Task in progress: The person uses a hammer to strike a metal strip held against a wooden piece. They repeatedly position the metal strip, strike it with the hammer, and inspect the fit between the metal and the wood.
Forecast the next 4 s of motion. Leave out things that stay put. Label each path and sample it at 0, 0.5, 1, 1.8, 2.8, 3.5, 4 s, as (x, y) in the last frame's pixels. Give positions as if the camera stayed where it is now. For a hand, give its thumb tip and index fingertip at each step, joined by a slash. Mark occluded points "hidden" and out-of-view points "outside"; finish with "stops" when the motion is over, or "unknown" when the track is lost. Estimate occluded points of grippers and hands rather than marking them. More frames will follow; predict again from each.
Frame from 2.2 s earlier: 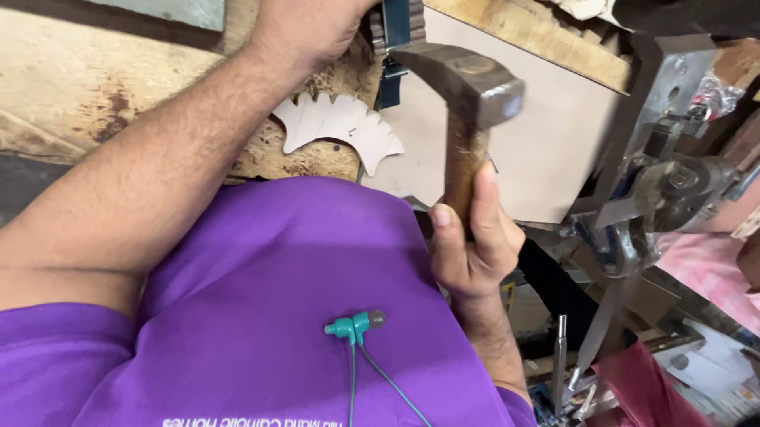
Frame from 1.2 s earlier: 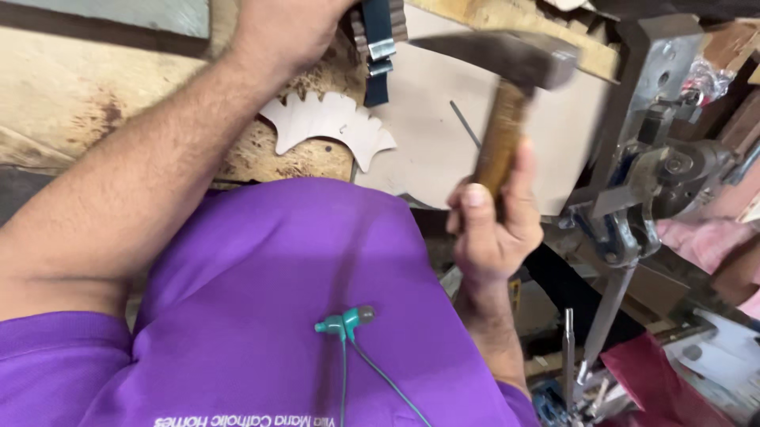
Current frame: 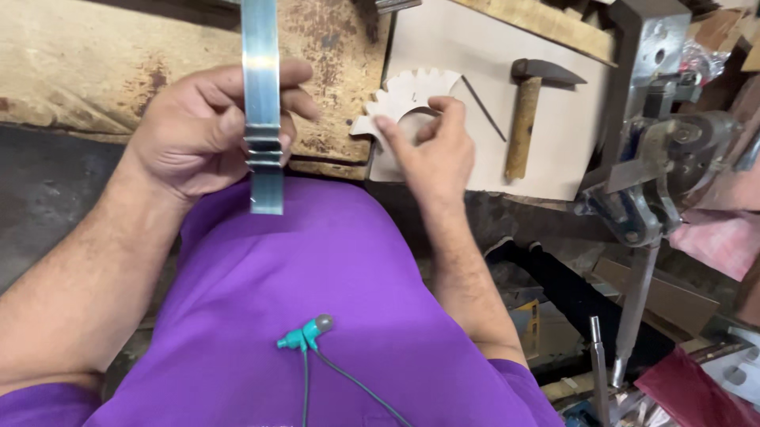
bent blue steel strip: (261, 71) (333, 103) (339, 91) (331, 96) (336, 100) (338, 97) (333, 94)
notched wooden template: (404, 95) (413, 126) (374, 149) (378, 144) (379, 145) (378, 141) (404, 108)
left hand: (234, 119)/(294, 75) (334, 148)/(350, 124) (349, 144)/(358, 112) (347, 145)/(348, 119) (355, 138)/(356, 128) (347, 134)/(339, 124) (331, 128)/(331, 112)
right hand: (385, 126)/(430, 110) (398, 172)/(418, 139) (366, 221)/(375, 147) (368, 169)/(381, 147) (347, 178)/(389, 160) (339, 182)/(381, 147) (407, 123)/(433, 108)

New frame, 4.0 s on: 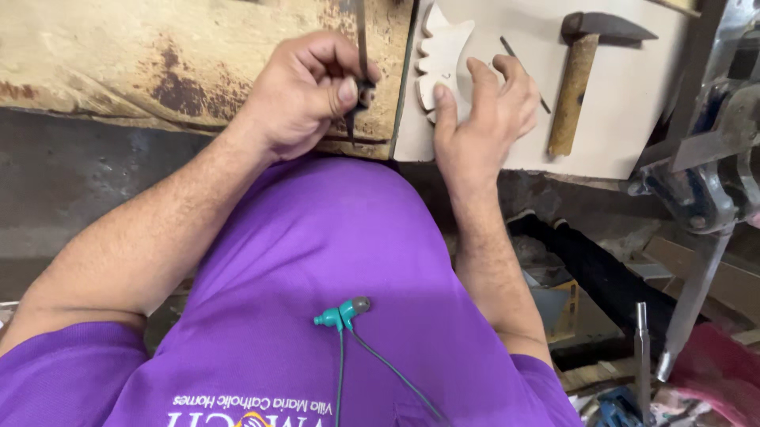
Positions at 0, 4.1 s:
hammer with wooden handle: (578, 71) (516, 31)
right hand: (444, 84)/(476, 66) (480, 121)/(529, 59)

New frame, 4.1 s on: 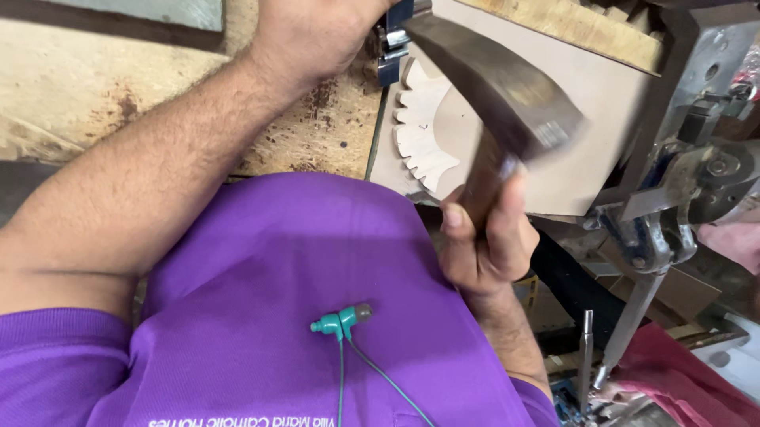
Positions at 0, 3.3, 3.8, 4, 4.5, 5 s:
hammer with wooden handle: (499, 145) (535, 124) (537, 127) (561, 136) stops
bent blue steel strip: hidden (407, 17) (333, 36) (302, 23) (257, 59) (316, 79)
notched wooden template: (417, 128) (417, 128) (417, 128) (417, 128) (429, 137) (368, 160)
right hand: (460, 199)/(510, 170) (495, 188)/(553, 153) (506, 159)/(543, 135) (423, 146)/(469, 104) (396, 164)/(425, 118) (352, 201)/(385, 114)

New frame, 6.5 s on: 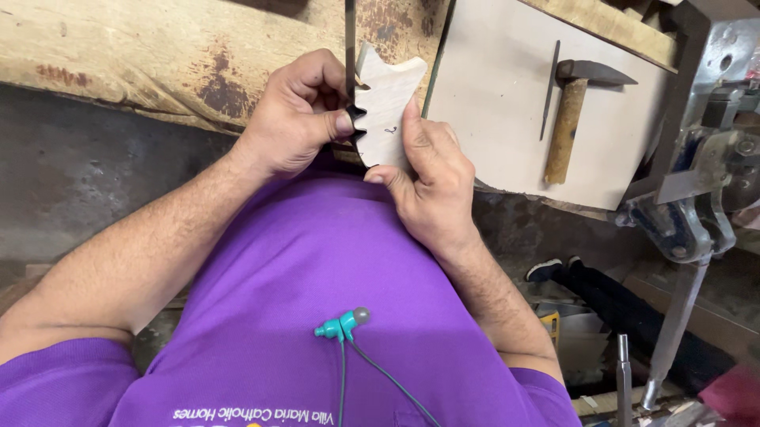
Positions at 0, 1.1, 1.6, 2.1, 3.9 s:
hammer with wooden handle: (570, 111) (570, 111) (570, 111) (570, 111) (546, 112)
bent blue steel strip: (350, 59) (369, 59) (385, 39) (444, 38) hidden
notched wooden template: (382, 111) (403, 122) (434, 113) (427, 114) (427, 114)
left hand: (358, 121)/(344, 100) (369, 124)/(382, 102) (372, 111)/(368, 92) (378, 134)/(385, 115) unknown
right hand: (360, 175)/(407, 94) (368, 162)/(424, 124) (424, 140)/(440, 116) (464, 73)/(451, 11) (499, 170)/(567, 123)

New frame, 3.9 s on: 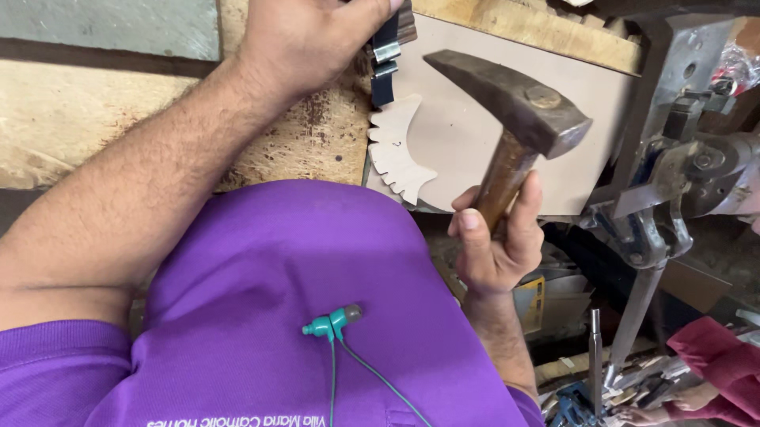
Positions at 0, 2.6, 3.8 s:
hammer with wooden handle: (513, 154) (507, 134) (504, 180)
bent blue steel strip: hidden (380, 21) (270, 132)
notched wooden template: (393, 149) (393, 149) (352, 159)
right hand: (470, 210)/(535, 167) (474, 187)/(530, 152) (342, 220)/(367, 149)

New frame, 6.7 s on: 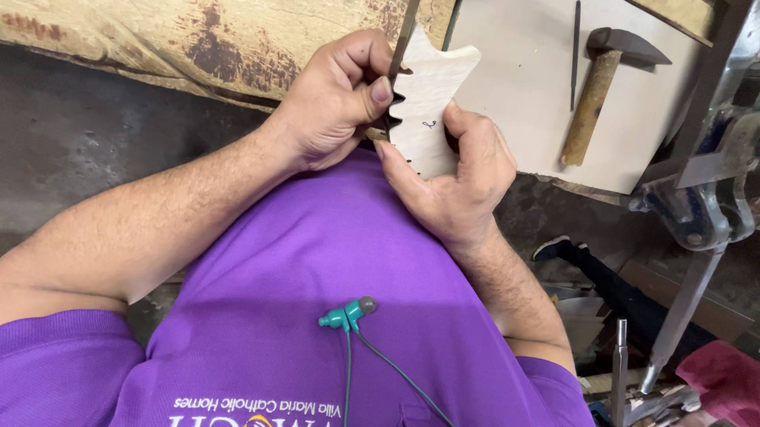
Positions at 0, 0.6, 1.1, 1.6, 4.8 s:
hammer with wooden handle: (597, 87) (597, 87) (597, 87) (597, 87) outside
bent blue steel strip: (401, 47) (405, 49) outside outside outside
notched wooden template: (424, 102) (429, 102) (450, 84) (447, 92) (447, 92)
grooved metal block: hidden hidden hidden outside (403, 10)
left hand: (389, 85)/(386, 83) (391, 85)/(392, 81) (356, 51)/(341, 22) outside outside
right hand: (380, 144)/(443, 113) (392, 141)/(449, 110) (421, 115)/(471, 85) outside (468, 86)/(502, 6)

